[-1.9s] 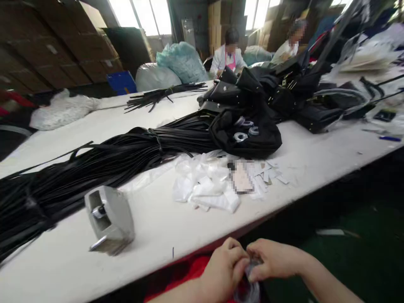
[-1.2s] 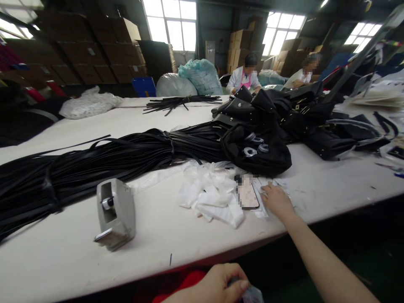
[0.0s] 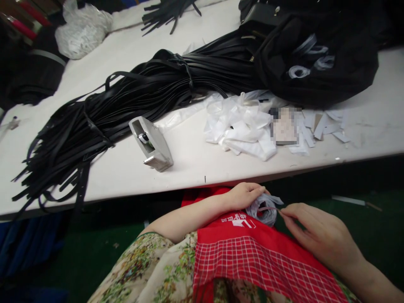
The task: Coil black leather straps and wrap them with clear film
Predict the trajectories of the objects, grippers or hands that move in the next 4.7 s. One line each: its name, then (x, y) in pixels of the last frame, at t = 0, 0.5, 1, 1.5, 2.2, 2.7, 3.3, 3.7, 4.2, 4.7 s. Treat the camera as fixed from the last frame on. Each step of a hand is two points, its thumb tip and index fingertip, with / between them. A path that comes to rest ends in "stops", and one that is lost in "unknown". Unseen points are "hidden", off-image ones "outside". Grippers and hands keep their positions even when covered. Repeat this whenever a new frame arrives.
coiled black strap in clear film: (264, 210) (262, 210) (264, 212) (267, 215) (270, 216) (263, 221) (253, 215) (255, 193) (184, 215) (171, 216)
white paper strip: hidden hidden hidden (269, 201) (269, 203) (264, 216) (259, 212) (248, 191) (183, 217) (167, 217)
left hand: (266, 189)/(270, 197) (264, 188)/(267, 195) (267, 194)/(270, 196) (270, 205)/(269, 205) (270, 202)/(267, 205) (267, 213)/(267, 211) (257, 212)/(264, 208) (250, 201)/(252, 182) (184, 231)/(189, 205) (168, 228)/(173, 207)
right hand: (288, 219)/(281, 219) (283, 226)/(288, 240) (268, 203)/(267, 206) (271, 190)/(273, 200) (274, 196)/(266, 199) (268, 206)/(263, 209) (266, 218)/(258, 211) (272, 162)/(266, 154) (143, 157)/(151, 159) (152, 172)/(164, 172)

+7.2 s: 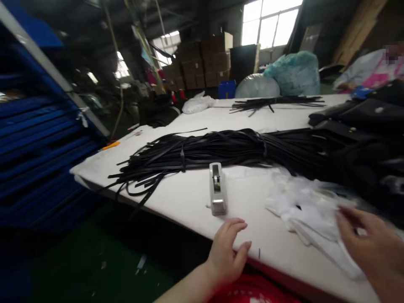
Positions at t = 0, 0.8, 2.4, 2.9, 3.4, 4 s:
long clear film sleeve: hidden (273, 207) (214, 229) (164, 243) outside (213, 252)
left hand: (245, 247)/(246, 229) (267, 199)/(265, 205) unknown
right hand: (328, 214)/(323, 209) (308, 252)/(304, 251) (246, 186)/(244, 184) (247, 174)/(243, 173) (214, 249)/(202, 248) (221, 245)/(225, 253)

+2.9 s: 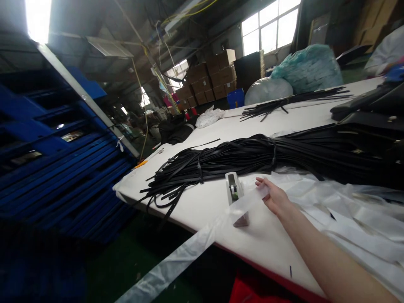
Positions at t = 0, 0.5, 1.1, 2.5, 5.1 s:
long clear film sleeve: (188, 252) outside (234, 261) (228, 287) hidden
right hand: (262, 179)/(258, 179) (234, 256)/(222, 256) (242, 254)/(247, 263) (232, 279)/(237, 293) (248, 189)/(243, 181)

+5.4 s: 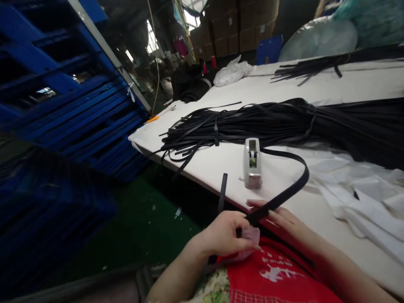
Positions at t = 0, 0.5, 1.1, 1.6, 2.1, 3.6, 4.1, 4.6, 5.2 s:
long clear film sleeve: (249, 240) (251, 240) (233, 229) (223, 237) (224, 231) hidden hidden (249, 217) (236, 204)
long black leather strap: (297, 185) (317, 186) (314, 199) (304, 199) (304, 197) (343, 191) (290, 182) (281, 184) (278, 146)
left hand: (261, 248)/(245, 243) (268, 253)/(251, 246) (246, 239)/(237, 233) (238, 240)/(230, 234) (245, 219)/(243, 227) unknown
right hand: (269, 209)/(258, 206) (264, 197)/(260, 202) (270, 198)/(262, 208) (286, 189)/(276, 196) (274, 195)/(262, 205) (298, 222)/(261, 214) (292, 166)/(267, 172) (292, 172)/(262, 178) (322, 64)/(266, 102)

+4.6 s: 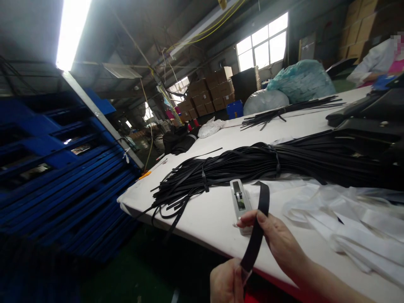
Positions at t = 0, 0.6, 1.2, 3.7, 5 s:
long clear film sleeve: (246, 276) (214, 259) (228, 246) hidden outside
long black leather strap: (259, 226) (231, 198) (261, 167) hidden outside
left hand: (236, 268)/(246, 278) (229, 181)/(230, 200) (260, 159)/(253, 184) outside unknown
right hand: (256, 213)/(239, 224) (230, 156)/(218, 169) (296, 92)/(268, 113) unknown

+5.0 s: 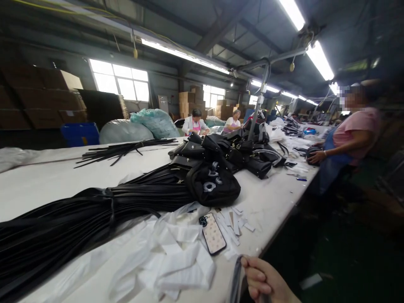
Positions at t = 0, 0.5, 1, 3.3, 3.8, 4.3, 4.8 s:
long clear film sleeve: (237, 279) (232, 298) outside outside outside outside outside
long black leather strap: (237, 279) (232, 298) outside outside outside outside outside

